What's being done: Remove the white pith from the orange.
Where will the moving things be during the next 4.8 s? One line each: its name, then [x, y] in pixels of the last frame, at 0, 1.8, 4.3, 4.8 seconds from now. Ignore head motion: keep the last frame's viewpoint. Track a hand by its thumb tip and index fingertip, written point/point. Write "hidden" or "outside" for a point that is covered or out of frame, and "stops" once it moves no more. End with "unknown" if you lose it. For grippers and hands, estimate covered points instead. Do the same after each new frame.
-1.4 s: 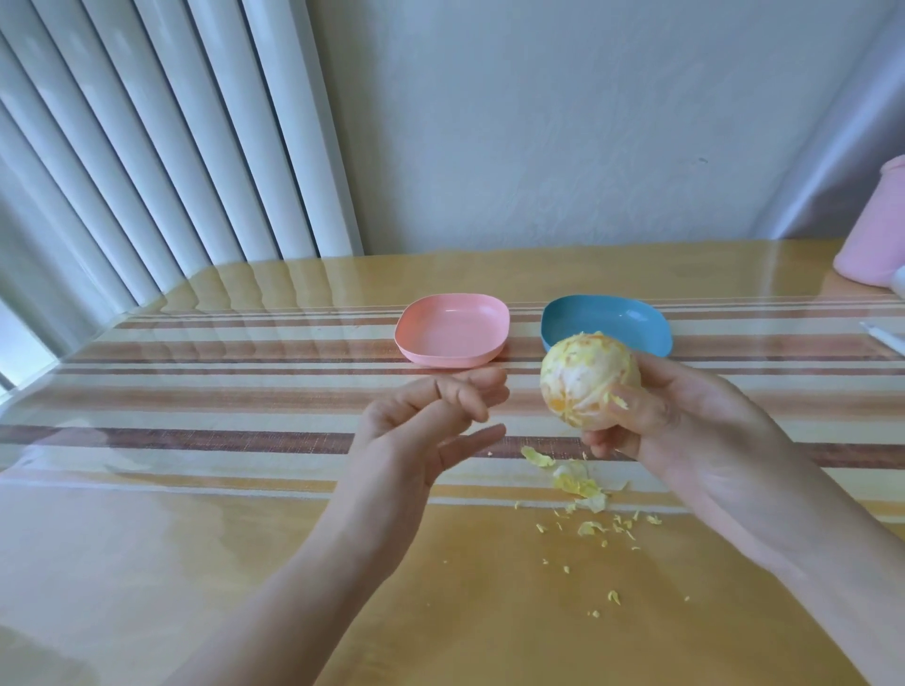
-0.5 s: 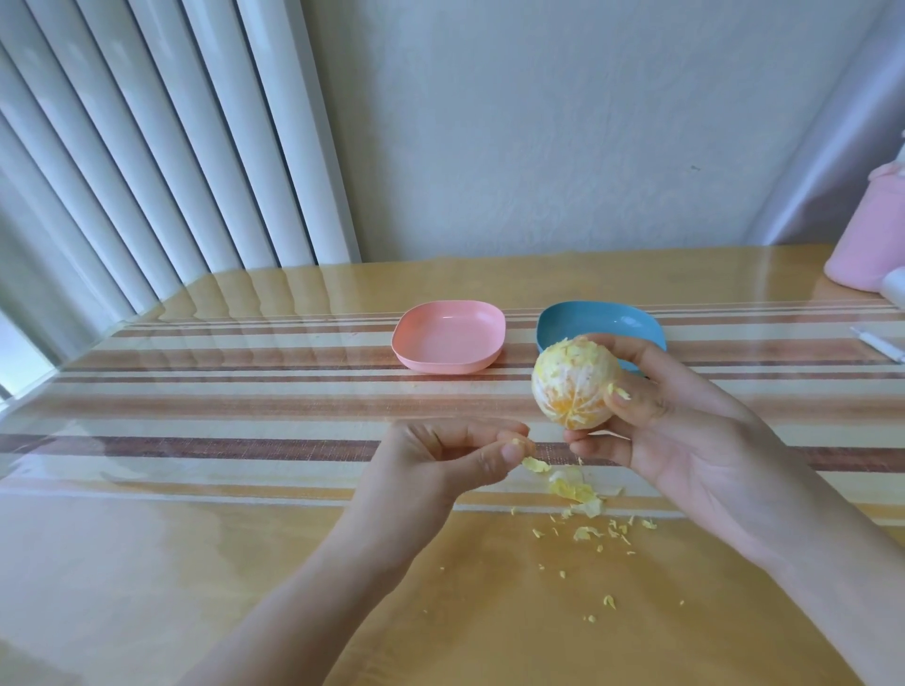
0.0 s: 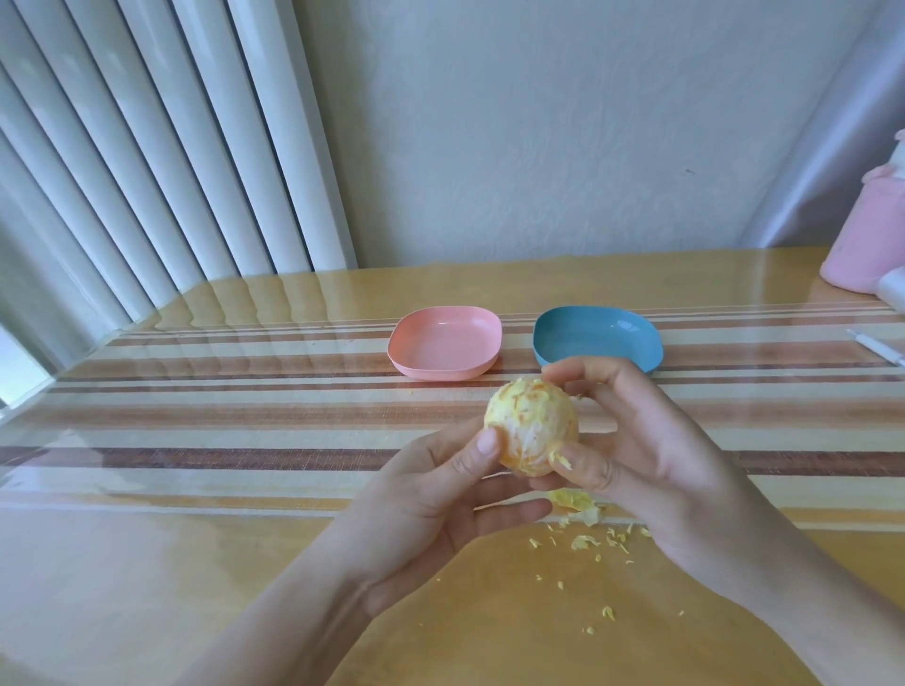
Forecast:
left hand: [515, 421]/[560, 427] [542, 469]/[549, 395] unknown
right hand: [559, 456]/[541, 383] [572, 441]/[561, 401] unknown

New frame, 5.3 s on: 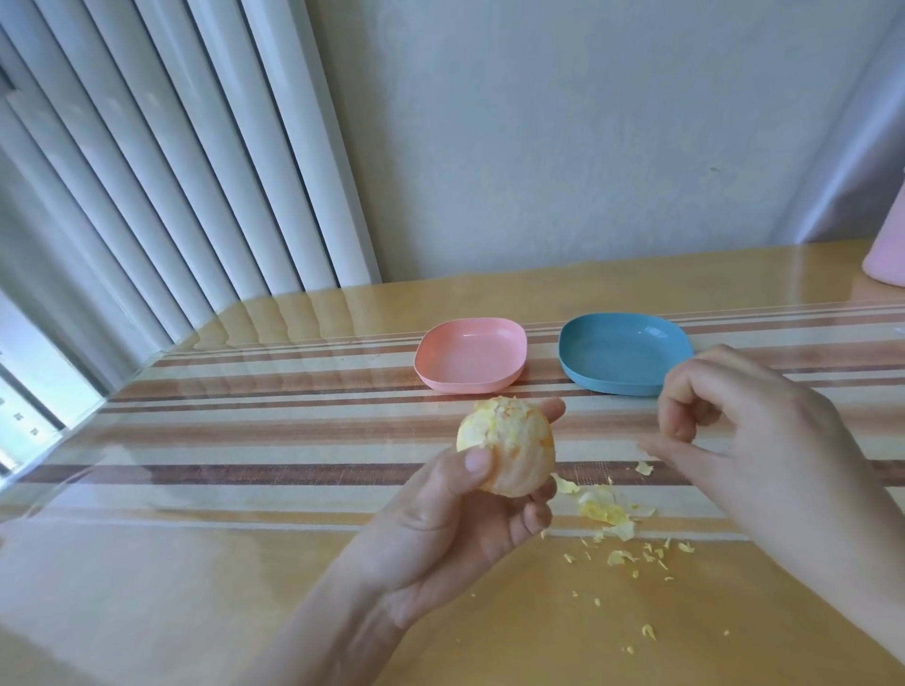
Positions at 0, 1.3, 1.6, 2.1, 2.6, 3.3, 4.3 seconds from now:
peeled orange: [506, 446] [525, 427] [523, 424] [524, 433] [525, 450] [534, 439] [543, 457]
left hand: [513, 466]/[570, 411] [540, 473]/[548, 398] [544, 472]/[542, 403] [553, 490]/[525, 411] [575, 518]/[516, 407] [560, 509]/[521, 395] [605, 506]/[525, 415]
right hand: [655, 453]/[679, 444] [610, 479]/[624, 439] [640, 441]/[592, 432] [599, 463]/[610, 461] [567, 496]/[566, 493] [614, 483]/[643, 475] [574, 482]/[659, 475]

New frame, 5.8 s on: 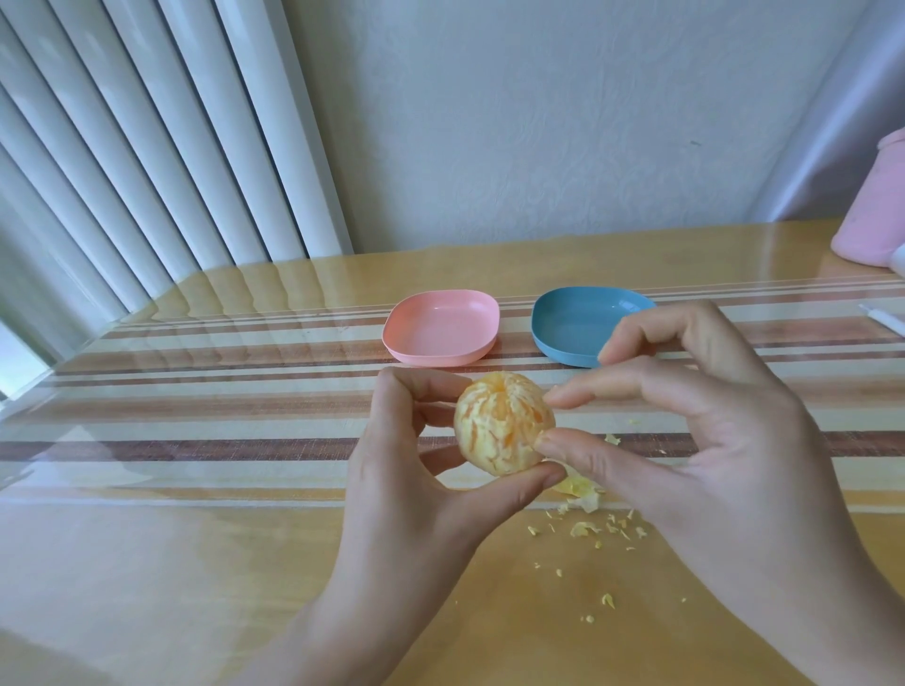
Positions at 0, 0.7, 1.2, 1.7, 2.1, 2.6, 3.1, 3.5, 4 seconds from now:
peeled orange: [503, 423] [506, 430] [518, 438] stops
left hand: [576, 478]/[483, 387] [573, 473]/[482, 391] [595, 487]/[495, 411] [587, 501]/[495, 401] [594, 505]/[499, 405] [592, 499]/[499, 408] [593, 495]/[504, 417] [579, 499]/[506, 413] [580, 513]/[507, 414]
right hand: [541, 441]/[547, 403] [557, 446]/[556, 446] [567, 434]/[573, 443] [554, 449]/[566, 424] [556, 440]/[543, 407] [557, 408]/[541, 422] [558, 413]/[545, 427] [552, 442]/[538, 398] [546, 443]/[527, 435]

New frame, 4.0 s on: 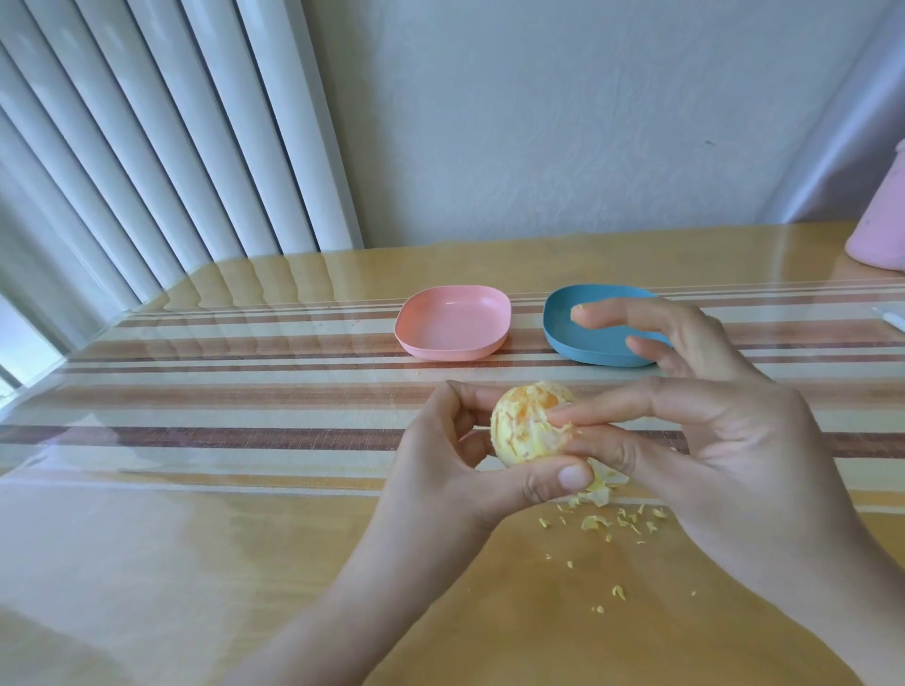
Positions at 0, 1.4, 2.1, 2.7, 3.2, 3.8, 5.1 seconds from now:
peeled orange: [537, 426] [508, 391] [501, 389] [513, 407] [515, 410] [527, 424] [536, 418]
left hand: [599, 502]/[523, 407] [488, 375]/[534, 373] [492, 391]/[521, 384] [523, 435]/[510, 390] [550, 455]/[506, 388] [579, 483]/[504, 397] [589, 487]/[536, 384]
right hand: [567, 433]/[548, 426] [553, 430]/[531, 435] [577, 421]/[610, 434] [580, 414]/[574, 402] [565, 428]/[558, 387] [587, 424]/[581, 426] [586, 427]/[592, 433]

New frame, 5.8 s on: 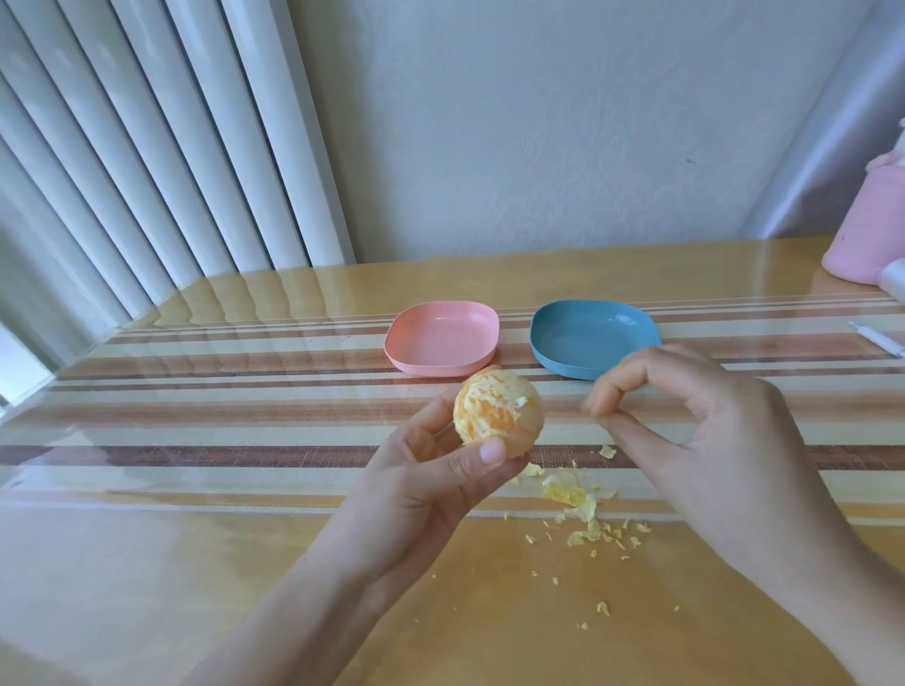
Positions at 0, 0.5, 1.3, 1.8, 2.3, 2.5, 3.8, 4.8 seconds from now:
peeled orange: [498, 414] [494, 418] [512, 432] [531, 446] [537, 456] [541, 459] [532, 467] [546, 463]
left hand: [516, 447]/[521, 387] [505, 438]/[510, 400] [525, 479]/[520, 403] [534, 459]/[552, 433] [535, 452]/[566, 452] [537, 457]/[569, 448] [524, 436]/[558, 470] [524, 435]/[578, 452]
right hand: [593, 419]/[600, 419] [571, 440]/[577, 421] [646, 398]/[597, 430] [565, 458]/[558, 424] [552, 469]/[566, 436] [556, 470]/[573, 451] [564, 422]/[561, 433] [570, 445]/[532, 396]

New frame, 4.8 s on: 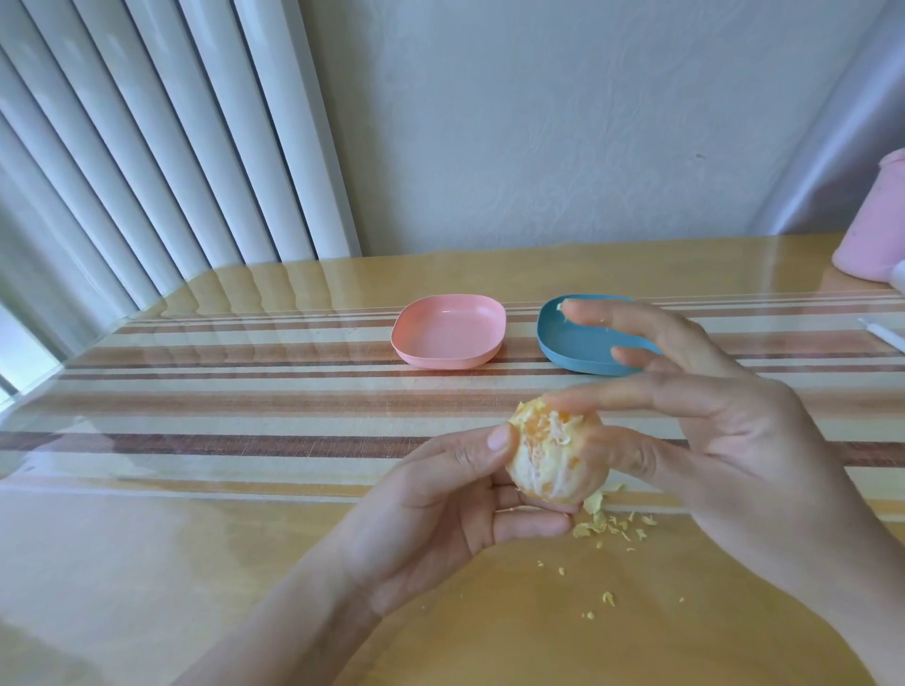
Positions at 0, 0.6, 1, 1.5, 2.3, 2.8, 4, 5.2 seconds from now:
peeled orange: [556, 453] [538, 430] [514, 410] [513, 411] [510, 408] [517, 422] [491, 394] [528, 426]
left hand: [534, 424]/[587, 443] [526, 422]/[566, 427] [516, 423]/[535, 404] [519, 425]/[536, 398] [517, 427]/[531, 392] [524, 437]/[534, 412] [484, 402]/[525, 395] [524, 461]/[545, 402]
right hand: [581, 434]/[543, 386] [573, 403]/[552, 414] [570, 415]/[612, 405] [613, 385]/[597, 357] [591, 427]/[595, 433] [568, 423]/[562, 397] [569, 424]/[558, 371] [602, 408]/[566, 385]

